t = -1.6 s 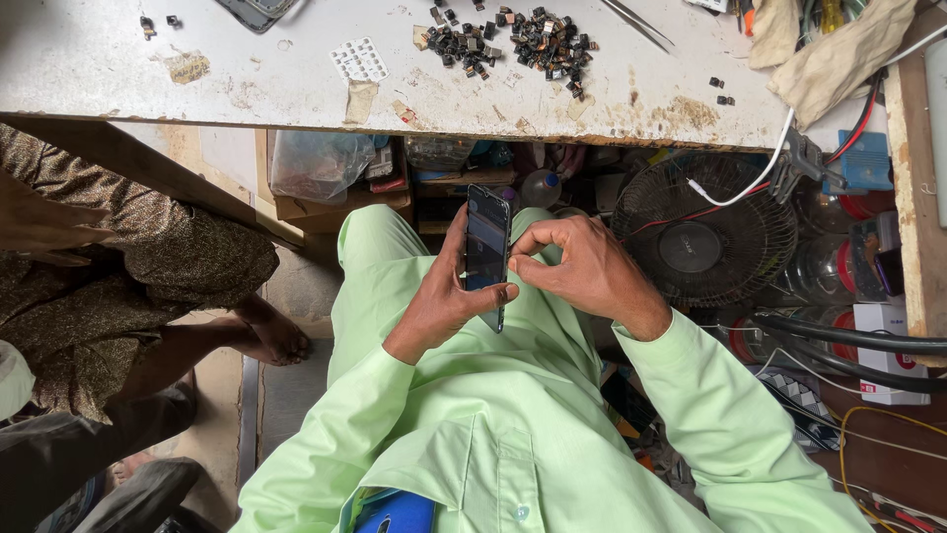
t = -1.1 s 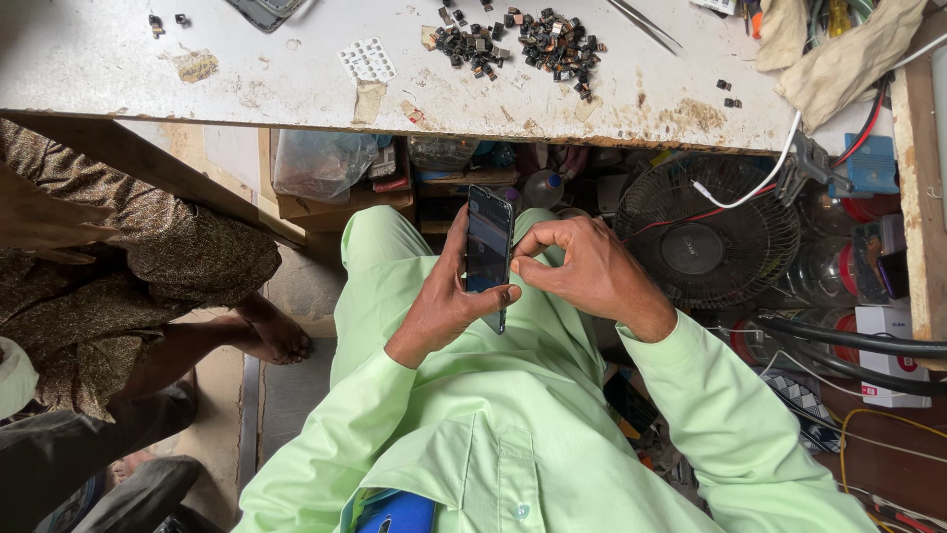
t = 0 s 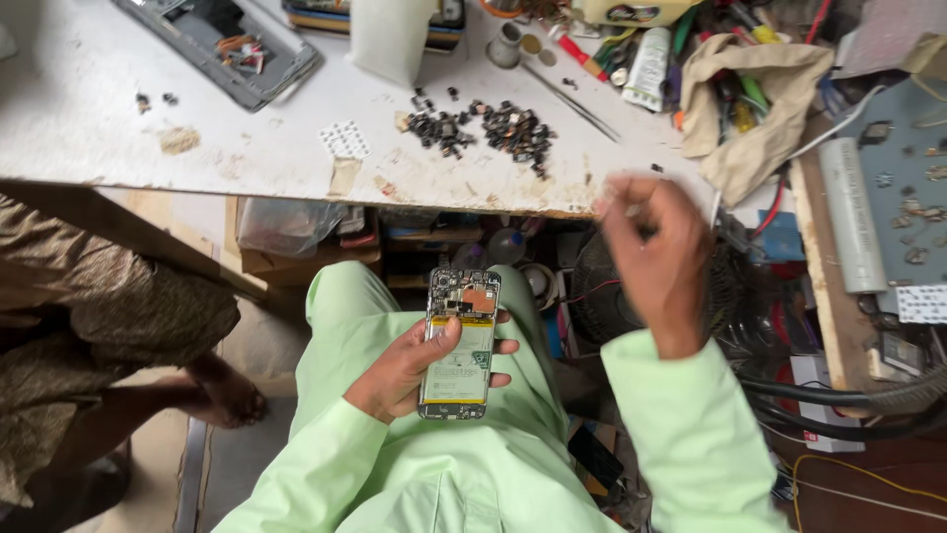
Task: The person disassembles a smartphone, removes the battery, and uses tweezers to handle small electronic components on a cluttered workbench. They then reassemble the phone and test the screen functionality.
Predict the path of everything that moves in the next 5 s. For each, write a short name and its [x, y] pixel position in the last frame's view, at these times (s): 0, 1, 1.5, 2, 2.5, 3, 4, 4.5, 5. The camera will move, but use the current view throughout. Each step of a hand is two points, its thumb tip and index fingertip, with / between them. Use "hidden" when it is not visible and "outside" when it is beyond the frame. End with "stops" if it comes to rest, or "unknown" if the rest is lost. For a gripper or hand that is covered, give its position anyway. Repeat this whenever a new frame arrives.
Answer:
smartphone without back cover: [459, 343] [492, 317] [488, 314] [488, 314] [488, 311] [484, 306] [462, 341] [476, 357] [482, 356]
metal tweezers: [570, 101] [592, 241] [583, 245] [590, 235] [586, 234] [578, 250] [691, 115] [578, 129] [576, 137]
left hand: [452, 324]/[488, 307] [491, 242]/[512, 251] [490, 234]/[510, 251] [491, 234]/[510, 251] [490, 231]/[511, 251] [487, 225]/[508, 252] [477, 284]/[485, 283] [492, 308]/[495, 302] [499, 315]/[500, 306]
right hand: [596, 208]/[610, 186] [553, 245]/[569, 226] [545, 248]/[557, 232] [559, 242]/[571, 226] [556, 242]/[569, 224] [542, 246]/[559, 235] [672, 97]/[675, 90] [591, 147]/[596, 129] [683, 183]/[684, 166]

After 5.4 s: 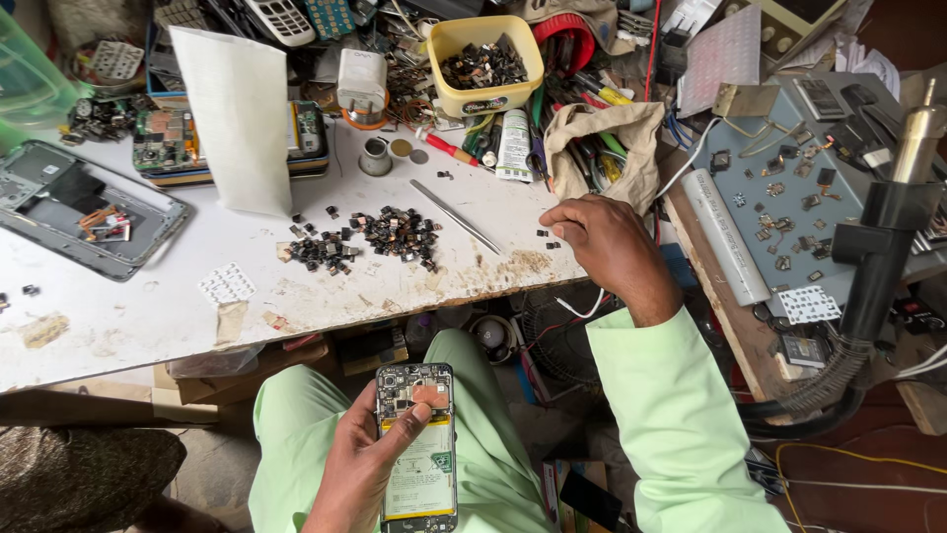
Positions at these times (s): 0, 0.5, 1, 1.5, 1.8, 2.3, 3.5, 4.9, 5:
smartphone without back cover: [417, 449] [419, 451] [408, 440] [394, 429] stops
tiny black camera module: [542, 232] [500, 292] [460, 350] [421, 407] [419, 411] [419, 409] [441, 391] hidden hidden
left hand: [426, 407]/[425, 387] [428, 413]/[416, 373] [412, 410]/[404, 362] [408, 415]/[413, 392] [412, 417]/[413, 394] [412, 415]/[414, 398] [417, 420]/[378, 356] [416, 420]/[351, 350] [418, 420]/[350, 350]
right hand: [557, 227]/[547, 218] [538, 234]/[543, 226] [476, 385]/[457, 369] [442, 405]/[421, 393] [434, 408]/[417, 394] [434, 405]/[419, 398] [454, 388]/[442, 378] [409, 374]/[407, 365] [407, 375]/[405, 366]

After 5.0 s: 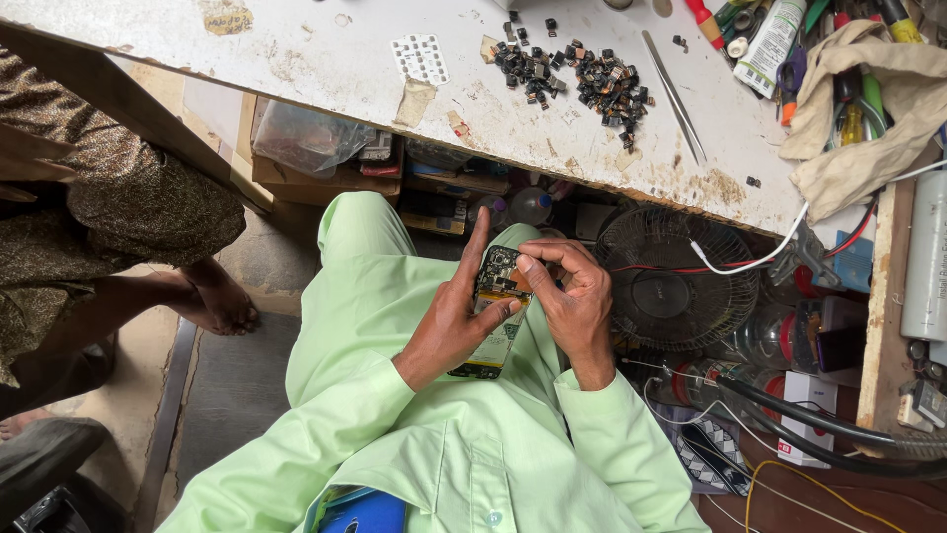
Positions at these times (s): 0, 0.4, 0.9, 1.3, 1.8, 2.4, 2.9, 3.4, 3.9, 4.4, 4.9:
right hand: [524, 260]/[522, 250] [534, 260]/[527, 243] [527, 265]/[524, 235] [526, 267]/[524, 237] [528, 270]/[526, 239] [527, 270]/[524, 241] [528, 270]/[524, 257] [530, 271]/[530, 260] [527, 270]/[538, 244] [525, 271]/[540, 239] [535, 271]/[544, 233]

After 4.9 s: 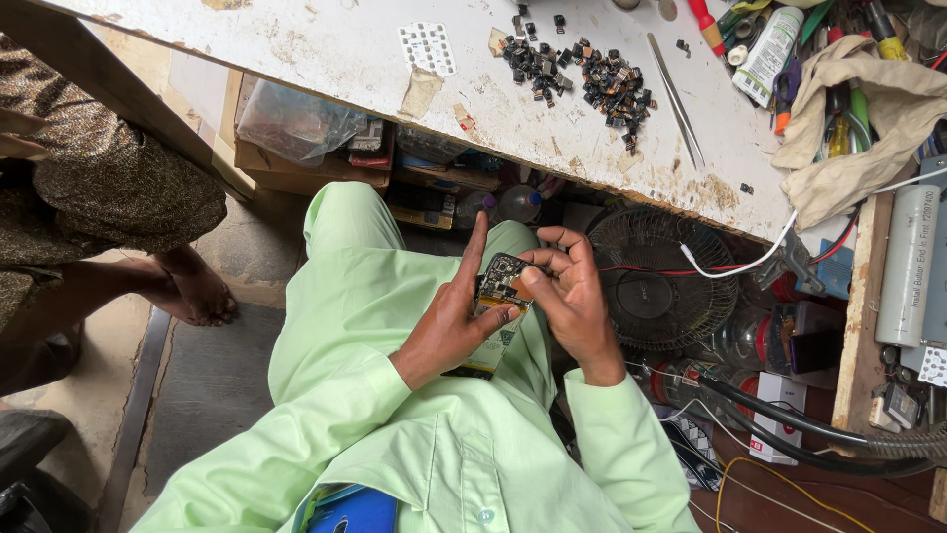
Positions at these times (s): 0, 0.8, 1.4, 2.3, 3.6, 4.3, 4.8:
smartphone without back cover: [491, 314] [489, 314] [489, 315] [489, 316] [495, 279] [491, 283] [496, 293]
left hand: [513, 314]/[473, 213] [514, 312]/[472, 212] [515, 310]/[470, 214] [512, 312]/[466, 212] [507, 277]/[480, 225] [506, 323]/[498, 246] [507, 331]/[487, 216]
right hand: [531, 271]/[541, 234] [527, 259]/[523, 252] [527, 260]/[529, 226] [529, 266]/[522, 247] [479, 337]/[513, 282] [531, 315]/[519, 284] [524, 296]/[517, 263]

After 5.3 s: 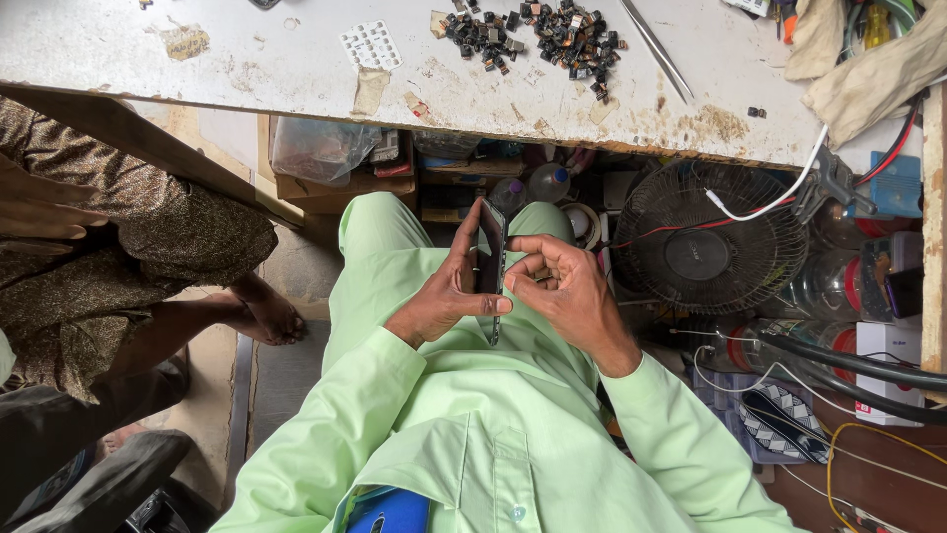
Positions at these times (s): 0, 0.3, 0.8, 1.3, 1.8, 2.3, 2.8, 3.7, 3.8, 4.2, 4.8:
smartphone without back cover: [490, 272] [488, 268] [488, 268] [487, 269] [489, 270] [557, 183] [588, 132] [604, 4] outside outside outside
left hand: [506, 310]/[478, 200] [508, 310]/[475, 197] [509, 312]/[474, 198] [508, 314]/[474, 197] [516, 316]/[469, 193] [608, 266]/[461, 60] [497, 111]/[610, 137] outside/[633, 18] outside/[636, 6] outside/[620, 8] outside/[620, 11]
right hand: [513, 278]/[510, 248] [509, 278]/[510, 251] [510, 281]/[512, 255] [509, 281]/[512, 255] [522, 288]/[516, 261] [624, 177]/[601, 136] [678, 116]/[640, 67] [777, 141]/outside [714, 111]/[715, 21] [678, 153]/[666, 49] [671, 211]/[625, 109]

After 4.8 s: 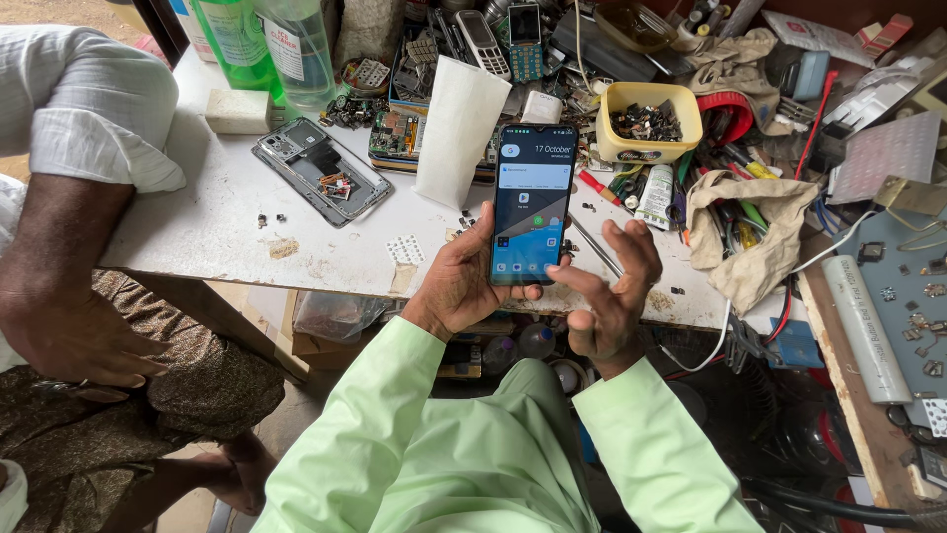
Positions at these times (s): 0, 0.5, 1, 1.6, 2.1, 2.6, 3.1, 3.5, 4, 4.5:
smartphone without back cover: [533, 204] [538, 212] [539, 213] [538, 211] [538, 210] [536, 207] [535, 208] [535, 207] [532, 210] [552, 301]
left hand: [481, 201]/[546, 217] [486, 206]/[549, 218] [488, 206]/[548, 217] [489, 207]/[546, 216] [487, 206]/[548, 218] [487, 204]/[549, 217] [485, 204]/[544, 212] [485, 203]/[548, 217] [480, 206]/[545, 217] [488, 288]/[552, 305]
right hand: [581, 319]/[555, 266] [590, 275]/[592, 259] [593, 265]/[591, 259] [591, 271]/[590, 259] [620, 295]/[588, 260] [616, 310]/[566, 272] [600, 318]/[555, 269] [598, 322]/[555, 270] [563, 318]/[546, 269] [597, 311]/[585, 293]

